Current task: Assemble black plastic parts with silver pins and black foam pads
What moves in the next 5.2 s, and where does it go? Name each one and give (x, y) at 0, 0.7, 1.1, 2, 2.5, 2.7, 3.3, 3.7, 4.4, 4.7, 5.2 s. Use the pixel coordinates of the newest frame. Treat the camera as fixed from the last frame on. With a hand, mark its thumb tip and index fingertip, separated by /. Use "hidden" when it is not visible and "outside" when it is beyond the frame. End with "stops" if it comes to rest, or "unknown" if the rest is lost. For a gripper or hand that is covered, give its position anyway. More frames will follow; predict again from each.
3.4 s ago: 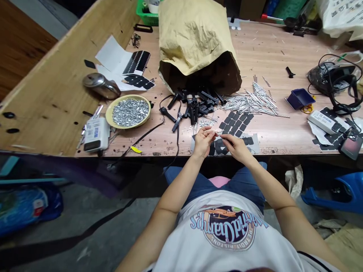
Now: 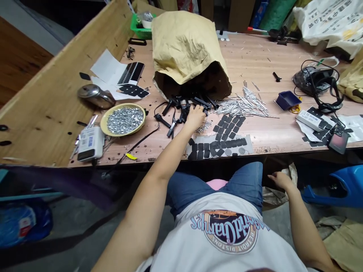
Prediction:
black plastic stem part: (193, 113) (188, 132) stops
thin silver pin: hidden (224, 125) (223, 129) (217, 129) (216, 133) (215, 134) (216, 139) (219, 138) (220, 144) (220, 142) (220, 146)
left hand: (202, 118)/(204, 120) (211, 124)/(213, 123) (212, 128)/(214, 126) (212, 125)/(208, 124) (211, 129)/(207, 128) (211, 129)/(206, 127) (214, 132)/(207, 128) (216, 133)/(216, 136) (219, 142)/(216, 142) (218, 141)/(217, 139) (219, 146)/(217, 145)
right hand: (264, 172)/(269, 177) (223, 127)/(220, 120) (222, 130)/(221, 129) (220, 134)/(216, 131) (218, 136)/(215, 135) (218, 137)/(214, 136) (218, 141)/(214, 141) (221, 141)/(216, 141) (221, 147)/(217, 148) (221, 146)/(216, 147) (221, 150)/(217, 150)

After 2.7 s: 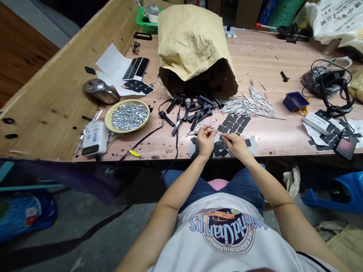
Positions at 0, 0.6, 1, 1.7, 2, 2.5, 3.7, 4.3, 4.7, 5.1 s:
thin silver pin: (220, 134) (220, 139) (223, 139) (224, 145) (224, 143) (224, 147) (225, 144) (229, 150) (231, 153) hidden
left hand: (216, 129)/(211, 127) (218, 132)/(212, 128) (221, 134)/(220, 137) (223, 143)/(220, 143) (223, 142)/(222, 140) (224, 147)/(222, 146) (224, 142)/(224, 143) (228, 148)/(229, 147) (232, 148)/(229, 150) (217, 143)/(219, 137)
right hand: (222, 137)/(218, 136) (222, 142)/(218, 141) (225, 142)/(220, 142) (225, 148)/(221, 149) (225, 147)/(220, 147) (225, 151)/(221, 151) (226, 149)/(222, 149) (229, 154)/(225, 153) (234, 162)/(229, 155) (244, 157)/(241, 150)

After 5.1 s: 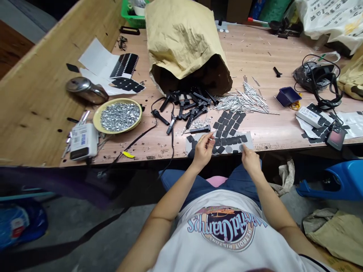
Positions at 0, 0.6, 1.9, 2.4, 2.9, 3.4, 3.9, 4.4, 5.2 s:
black plastic stem part: (200, 130) (200, 130) (200, 130) (199, 130) (195, 131) (185, 128) (198, 140) (190, 139) (206, 143)
left hand: (213, 140)/(215, 133) (199, 138)/(203, 135) (193, 133)/(196, 132) (175, 124)/(179, 125) (193, 134)/(196, 129) (194, 128)/(199, 134) (199, 143)/(203, 141) (195, 137)/(198, 140) (208, 142)/(211, 147)
right hand: (240, 152)/(238, 146) (243, 150)/(242, 143) (269, 161)/(268, 162) (209, 133)/(206, 131) (201, 129)/(198, 127) (206, 131)/(205, 135) (210, 133)/(209, 137) (216, 121)/(213, 124) (210, 135)/(210, 135)

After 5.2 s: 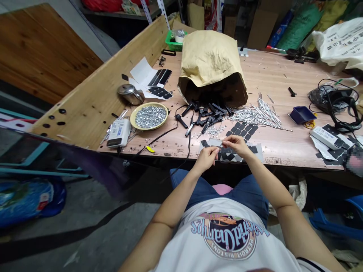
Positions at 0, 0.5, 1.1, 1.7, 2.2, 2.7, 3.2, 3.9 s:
black plastic stem part: (218, 149) (224, 149) (224, 148) (228, 143) (242, 153) hidden hidden hidden
left hand: (219, 149)/(221, 154) (222, 150)/(225, 155) (223, 150)/(224, 157) (225, 137)/(230, 139) (229, 151)/(231, 145) (226, 158)/(229, 154) (225, 158)/(227, 153) (222, 154)/(224, 150)
right hand: (222, 142)/(222, 143) (226, 144)/(226, 146) (224, 143)/(231, 148) (227, 145)/(223, 138) (242, 156)/(237, 147) (257, 162)/(256, 155) (248, 164)/(245, 158) (246, 162)/(243, 156)

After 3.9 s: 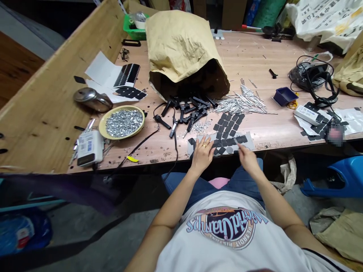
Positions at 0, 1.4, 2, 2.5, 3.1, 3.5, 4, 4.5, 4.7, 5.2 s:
black plastic stem part: hidden (185, 119) (176, 118) (180, 125) (213, 143) (213, 142) (210, 142) hidden hidden hidden
thin silver pin: hidden hidden hidden hidden hidden hidden hidden (227, 131) (229, 131) (217, 130)
left hand: (213, 148)/(215, 142) (195, 126)/(196, 124) (182, 119)/(180, 120) (182, 119)/(181, 121) (213, 148)/(213, 150) (209, 140)/(205, 148) (212, 142)/(209, 138) (211, 123)/(213, 123) (209, 123)/(213, 122) (214, 126)/(207, 126)
right hand: (238, 151)/(234, 145) (271, 153)/(264, 153) (210, 110)/(210, 110) (232, 108)/(229, 112) (209, 151)/(206, 139) (215, 124)/(214, 127) (207, 146)/(198, 137) (228, 132)/(227, 134) (229, 132)/(227, 135) (219, 132)/(217, 135)

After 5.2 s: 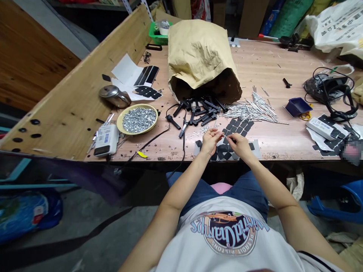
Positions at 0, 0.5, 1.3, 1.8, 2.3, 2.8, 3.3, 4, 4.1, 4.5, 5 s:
thin silver pin: (225, 136) (228, 139) (227, 139) (228, 138) (230, 143) (229, 147) (230, 149) (231, 147) stops
left hand: (222, 132)/(215, 131) (226, 134)/(222, 127) (224, 132)/(218, 127) (228, 135)/(226, 134) (228, 141)/(229, 142) (227, 148)/(230, 148) (228, 148)/(230, 151) (229, 144)/(233, 146) stops
right hand: (226, 138)/(224, 140) (227, 141)/(229, 144) (228, 141)/(226, 144) (229, 141)/(228, 144) (229, 145)/(230, 148) (230, 150)/(231, 154) (230, 152)/(232, 154) (231, 149)/(231, 153) stops

